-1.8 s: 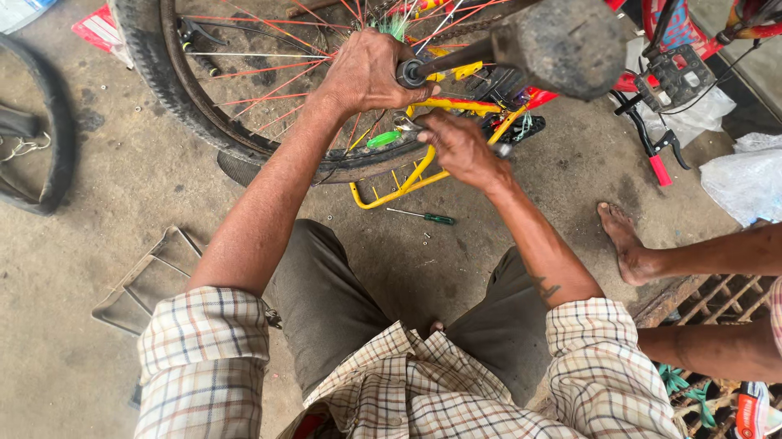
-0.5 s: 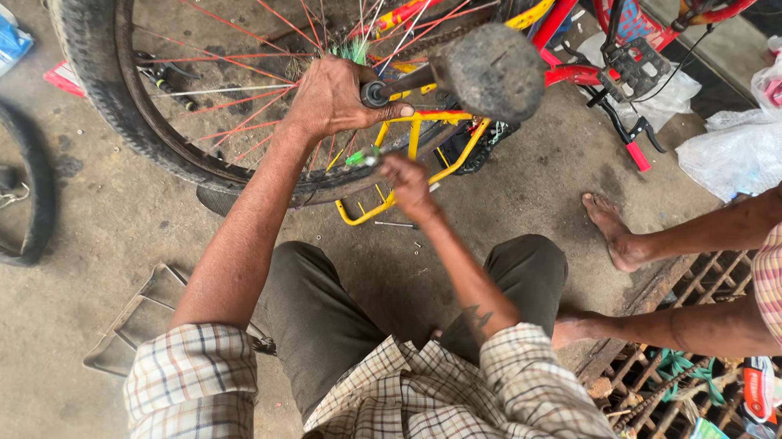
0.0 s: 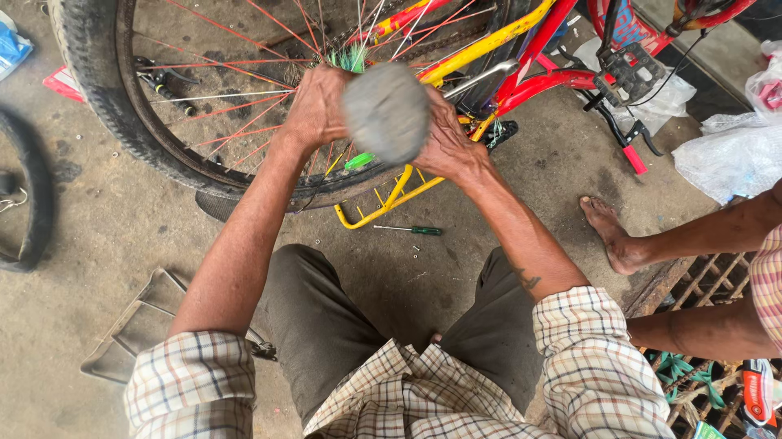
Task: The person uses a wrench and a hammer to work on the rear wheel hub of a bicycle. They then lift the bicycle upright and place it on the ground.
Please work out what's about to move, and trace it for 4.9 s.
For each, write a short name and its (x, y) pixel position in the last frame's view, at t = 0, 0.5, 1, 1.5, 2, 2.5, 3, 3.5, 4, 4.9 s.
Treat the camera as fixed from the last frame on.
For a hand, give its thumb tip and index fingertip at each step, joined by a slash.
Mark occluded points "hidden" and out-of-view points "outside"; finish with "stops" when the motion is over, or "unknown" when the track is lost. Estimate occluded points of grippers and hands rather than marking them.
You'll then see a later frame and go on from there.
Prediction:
silver wrench: (455, 90) (332, 169) (418, 130) (455, 86) (325, 205) (382, 161) (450, 108) (351, 170) (451, 92) (450, 89)
red and yellow bicycle: (458, 61) (456, 63) (450, 67) (452, 66) (439, 73) (447, 68) (459, 64) stops
left hand: (392, 117)/(368, 96) (398, 117)/(371, 99) (398, 121)/(373, 101) (395, 126)/(370, 99) (369, 110)/(366, 96) (375, 121)/(367, 95) (396, 128)/(373, 100) (385, 125)/(371, 97) (394, 133)/(371, 97) (392, 141)/(376, 98)
right hand: (391, 144)/(391, 126) (358, 141)/(357, 145) (398, 136)/(391, 124) (405, 137)/(395, 117) (352, 151)/(352, 135) (380, 158)/(381, 131) (405, 140)/(395, 121) (351, 174)/(346, 174) (400, 133)/(395, 121) (395, 144)/(391, 113)

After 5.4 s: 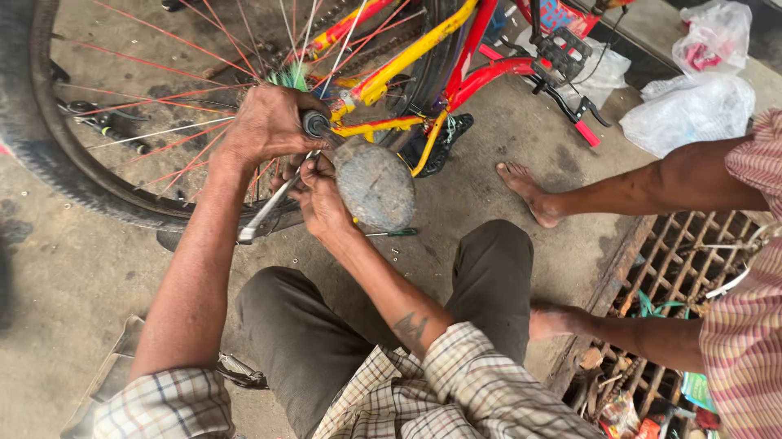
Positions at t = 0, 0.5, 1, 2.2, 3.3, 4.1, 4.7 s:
silver wrench: (281, 193) (401, 115) (328, 174) (504, 14) (407, 105) (371, 166) (390, 74)
red and yellow bicycle: (397, 67) (401, 67) (400, 67) (411, 59) (402, 66) stops
left hand: (324, 143)/(324, 110) (345, 155)/(327, 110) (344, 152)/(322, 106) (70, 77)/(15, 69) (93, 64)/(15, 41) (89, 72)/(30, 56) (75, 74)/(34, 61)
right hand: (310, 159)/(309, 152) (376, 144)/(357, 134) (318, 175)/(313, 167) (441, 1)/outside (362, 138)/(352, 130) (359, 169)/(352, 158) (349, 133)/(350, 116)

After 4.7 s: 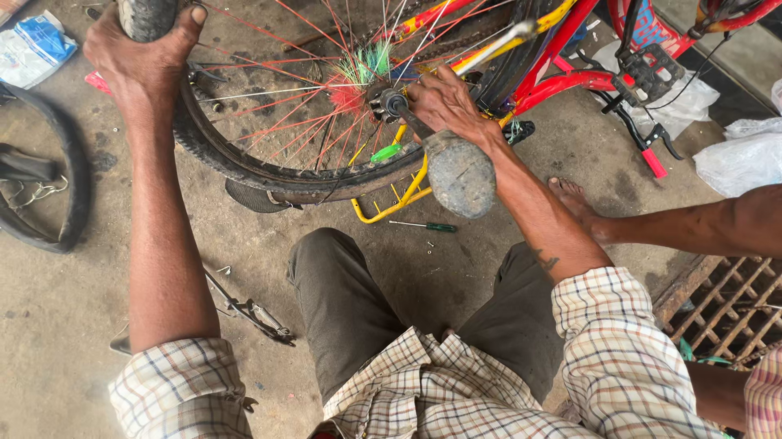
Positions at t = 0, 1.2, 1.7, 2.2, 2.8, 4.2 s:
silver wrench: (462, 67) (387, 164) (462, 81) (369, 163) (459, 80) (390, 162)
left hand: (191, 23)/(160, 8) (189, 23)/(162, 13) (192, 21)/(157, 9) (191, 27)/(145, 13) (193, 24)/(164, 22) (208, 30)/(165, 18)
right hand: (410, 119)/(414, 104) (377, 145)/(372, 145) (427, 139)/(414, 126) (371, 145)/(375, 161) (423, 119)/(421, 111) (382, 147)/(380, 139)

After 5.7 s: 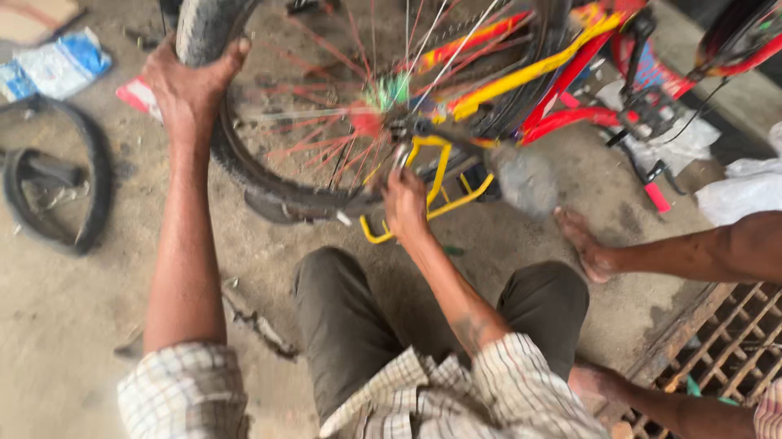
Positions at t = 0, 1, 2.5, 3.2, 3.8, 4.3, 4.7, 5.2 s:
silver wrench: (391, 180) (406, 188) (470, 130) (405, 180) (474, 101) (467, 84) (477, 98) (445, 160)
red and yellow bicycle: (495, 88) (500, 90) (498, 91) (499, 90) (504, 90) (510, 85) (510, 87) (498, 89)
left hand: (240, 53)/(210, 41) (240, 54)/(209, 39) (243, 55)/(213, 46) (242, 64)/(213, 53) (243, 48)/(207, 39) (232, 66)/(206, 53) (228, 80)/(203, 67) (239, 47)/(202, 30)
right hand: (384, 174)/(382, 175) (403, 161)/(404, 159) (441, 146)/(442, 136) (401, 165)/(401, 174) (434, 146)/(432, 138) (439, 139)/(433, 120) (438, 140)/(440, 122) (441, 158)/(442, 153)

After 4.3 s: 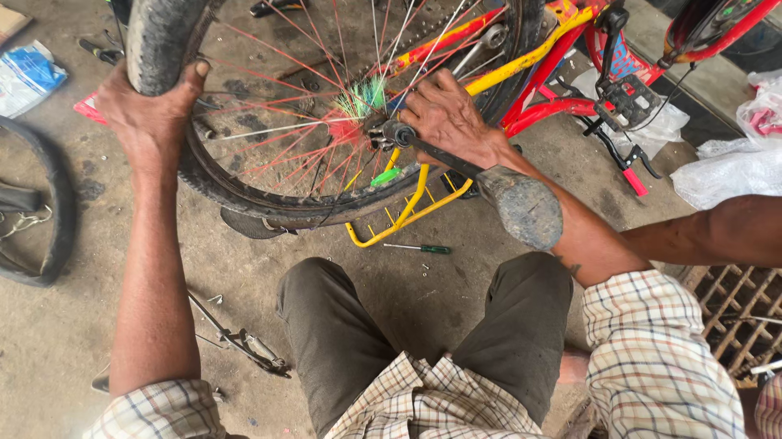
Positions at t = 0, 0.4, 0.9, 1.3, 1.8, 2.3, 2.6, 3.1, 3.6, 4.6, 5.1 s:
silver wrench: (445, 83) (456, 97) (428, 160) (459, 101) (458, 110) (452, 115) (453, 112) (444, 114) (444, 118) (450, 97) (439, 87)
red and yellow bicycle: (489, 82) (488, 84) (477, 88) (480, 86) (483, 85) (479, 82) (480, 81) (480, 85) (468, 92) (480, 84) (489, 76)
left hand: (197, 77)/(167, 64) (194, 92)/(165, 79) (201, 58)/(159, 41) unknown
right hand: (420, 141)/(413, 121) (419, 141)/(421, 122) (423, 159)/(424, 153) (430, 141)/(435, 121) (425, 146)/(425, 126) (440, 136)/(430, 117) (451, 125)/(445, 117) (431, 134)/(453, 115) (441, 130)/(453, 119) (434, 132)/(449, 112) (418, 109)/(432, 87)

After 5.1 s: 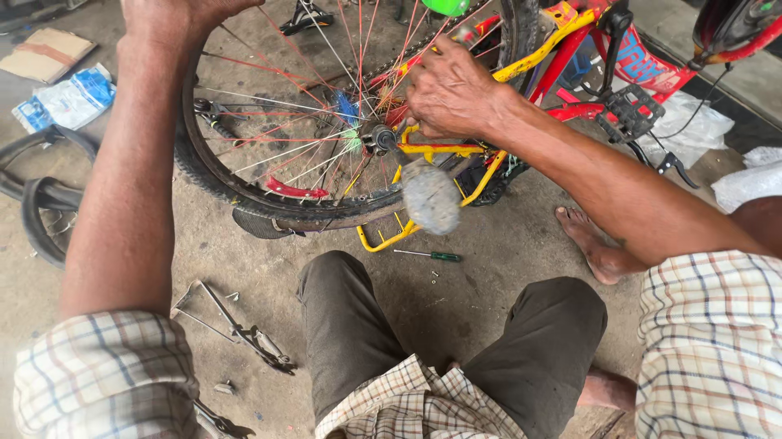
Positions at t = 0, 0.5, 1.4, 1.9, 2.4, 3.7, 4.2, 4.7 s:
silver wrench: (440, 95) (431, 103) (421, 136) (434, 140) (439, 140) (449, 129) (443, 107) (447, 105)
left hand: (239, 20)/(205, 3) (223, 15)/outside (146, 74)/(121, 58) (193, 28)/outside (208, 23)/(182, 19) unknown
right hand: (419, 117)/(433, 95) (433, 117)/(445, 104) (416, 145)/(412, 124) (425, 146)/(425, 125) (435, 145)/(430, 130) (441, 143)/(427, 125) (434, 128)/(437, 108) (444, 123)/(433, 111)

